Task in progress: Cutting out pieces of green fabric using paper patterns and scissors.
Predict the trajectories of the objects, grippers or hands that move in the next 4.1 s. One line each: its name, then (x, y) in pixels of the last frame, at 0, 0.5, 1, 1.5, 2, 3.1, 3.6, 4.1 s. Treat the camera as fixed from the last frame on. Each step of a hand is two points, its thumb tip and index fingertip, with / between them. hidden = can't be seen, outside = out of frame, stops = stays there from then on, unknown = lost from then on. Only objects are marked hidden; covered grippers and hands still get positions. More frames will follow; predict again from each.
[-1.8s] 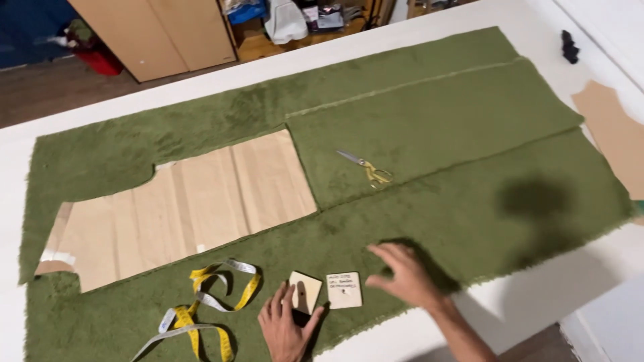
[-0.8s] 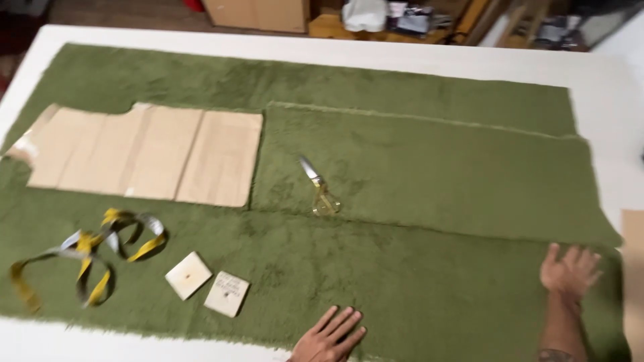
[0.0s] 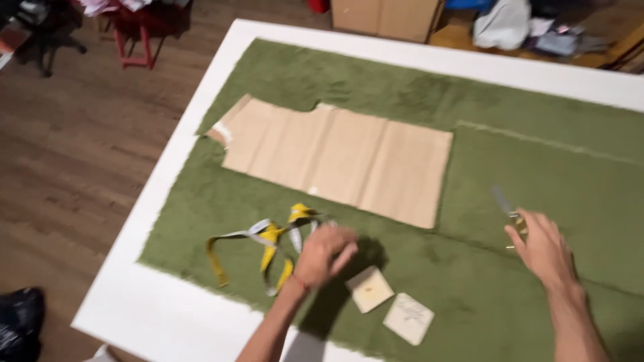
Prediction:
brown paper pattern with tape: (337, 161) (337, 161) (337, 161) (333, 161) (345, 160) (532, 315) outside outside
gold-handled scissors: (514, 217) (543, 224) (510, 303) (418, 264) stops
left hand: (350, 248)/(350, 242) (260, 169)/(248, 159) (260, 163)/(244, 150) (254, 163)/(244, 145) (257, 162)/(251, 139) (422, 225)/(432, 181) (554, 293)/(591, 263) (509, 289)/(513, 253)
right hand: (514, 232)/(525, 218) (542, 229)/(552, 225) (515, 324)/(511, 304) (456, 237)/(468, 233) (437, 204)/(457, 200) unknown

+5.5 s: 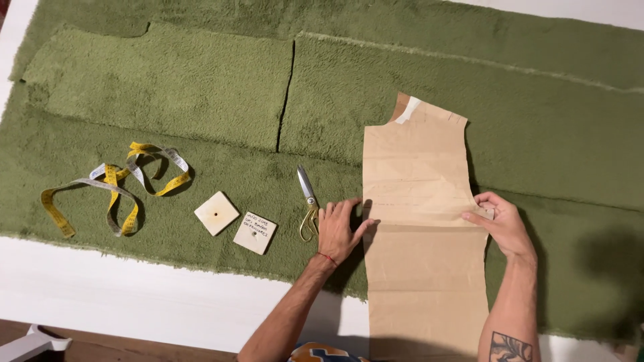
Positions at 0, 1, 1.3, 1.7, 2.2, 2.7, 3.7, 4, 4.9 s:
brown paper pattern with tape: (423, 226) (491, 284) (490, 292) (515, 318) outside outside outside (540, 356) outside
left hand: (374, 222)/(358, 201) (416, 260)/(410, 242) (406, 268)/(402, 256) (439, 303)/(429, 275) outside/(550, 338) outside/(538, 349) (486, 359)/(496, 351) outside/(489, 352) outside
right hand: (464, 216)/(469, 205) (569, 266)/(585, 250) (577, 280)/(595, 266) (583, 297)/(603, 284) (569, 342)/(586, 321) (560, 339)/(560, 317) outside (604, 359)/(627, 343) outside/(584, 360)

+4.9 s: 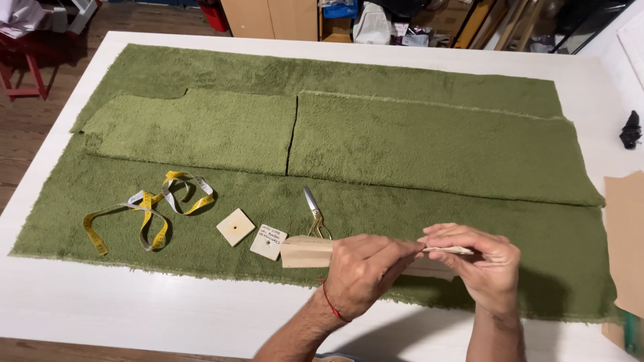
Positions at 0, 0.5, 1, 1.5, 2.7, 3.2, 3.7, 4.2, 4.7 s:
brown paper pattern with tape: (413, 259) (415, 264) (416, 266) (416, 267) (418, 272) (415, 258) (420, 251) (436, 202) (415, 189)
left hand: (416, 260)/(414, 250) (419, 258)/(412, 248) (421, 255)/(414, 246) (422, 255)/(413, 246) (428, 254)/(421, 243) (419, 257)/(415, 247) (396, 257)/(395, 239) (394, 148)/(395, 149) (370, 244)/(375, 238)
right hand: (431, 256)/(435, 242) (433, 258)/(433, 244) (437, 252)/(439, 244) (440, 255)/(441, 237) (438, 260)/(439, 239) (439, 254)/(440, 242) (476, 242)/(476, 235) (467, 129)/(466, 133) (438, 279)/(437, 270)

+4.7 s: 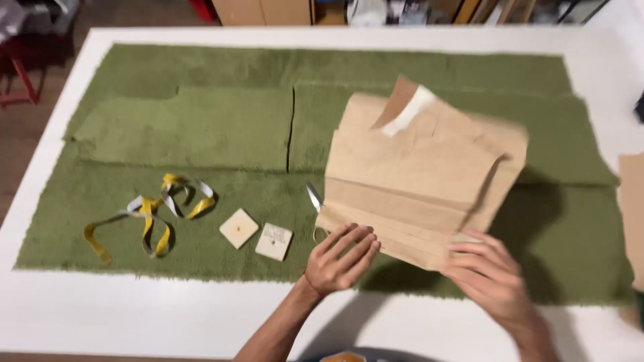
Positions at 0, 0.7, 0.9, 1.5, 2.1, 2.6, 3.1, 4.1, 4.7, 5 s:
brown paper pattern with tape: (418, 181) (382, 189) (376, 184) (374, 182) (371, 182) (366, 183) (368, 186) (372, 190) (374, 194) (380, 199)
left hand: (373, 246)/(377, 240) (356, 271)/(364, 253) (358, 271)/(361, 249) (360, 270)/(359, 248) (362, 275)/(355, 250) (361, 279)/(352, 250) (361, 282)/(353, 252) (363, 264)/(355, 248) (383, 259)/(379, 222) (369, 264)/(371, 240)
right hand: (449, 276)/(447, 267) (407, 272)/(406, 263) (376, 282)/(379, 258) (368, 277)/(373, 251) (366, 280)/(372, 251) (368, 284)/(378, 251) (369, 285)/(377, 253) (368, 287)/(379, 253) (370, 292)/(382, 258) (374, 291)/(384, 259)

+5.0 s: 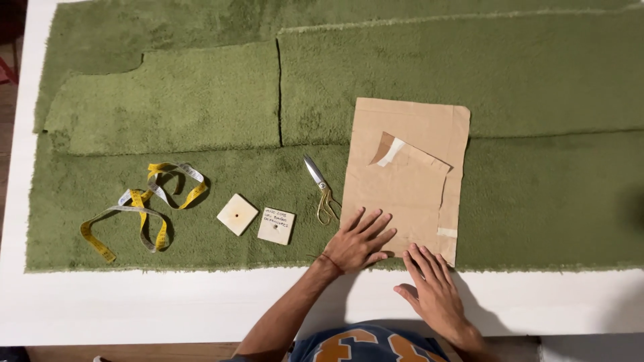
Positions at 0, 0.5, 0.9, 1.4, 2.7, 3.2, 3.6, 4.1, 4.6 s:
brown paper pattern with tape: (404, 181) (404, 179) (400, 180) (486, 156) (390, 79) (402, 59) (398, 87) (382, 111) (381, 117)
left hand: (390, 256)/(393, 228) (385, 255)/(390, 241) (389, 255)/(386, 243) (419, 188)/(428, 177) (317, 103)/(320, 94) (314, 94)/(316, 84) (311, 108)/(312, 101) (312, 117)/(303, 106) (311, 124)/(299, 105)
right hand: (395, 288)/(408, 252) (407, 265)/(406, 251) (411, 256)/(414, 248) (494, 224)/(490, 211) (440, 135)/(435, 116) (454, 127)/(449, 106) (439, 134)/(437, 125) (419, 147)/(418, 138) (436, 149)/(430, 146)

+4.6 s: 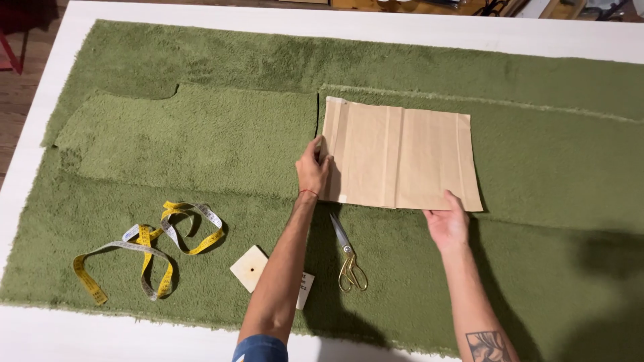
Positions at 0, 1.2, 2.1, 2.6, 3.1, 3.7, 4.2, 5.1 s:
brown paper pattern with tape: (399, 156) (397, 164) (412, 158) stops
plain square pattern weight: (250, 267) (250, 267) (250, 267) (250, 267) (250, 267) (250, 267) (262, 251) (386, 142)
square pattern weight with handwriting: (305, 291) (305, 291) (305, 291) (305, 291) (305, 291) (305, 291) (305, 291) (389, 234)
left hand: (329, 156)/(318, 136) (374, 174)/(366, 140) (380, 168)/(365, 137) (386, 166)/(368, 135) (389, 170)/(369, 135) (359, 210)/(344, 181) (276, 268)/(264, 249) (377, 171)/(379, 141)
right hand: (448, 191)/(441, 187) (396, 212)/(410, 183) (383, 217)/(384, 190) (385, 214)/(385, 187) (385, 214)/(386, 187) (379, 218)/(384, 189) (352, 244)/(358, 230) (373, 268)/(379, 231)

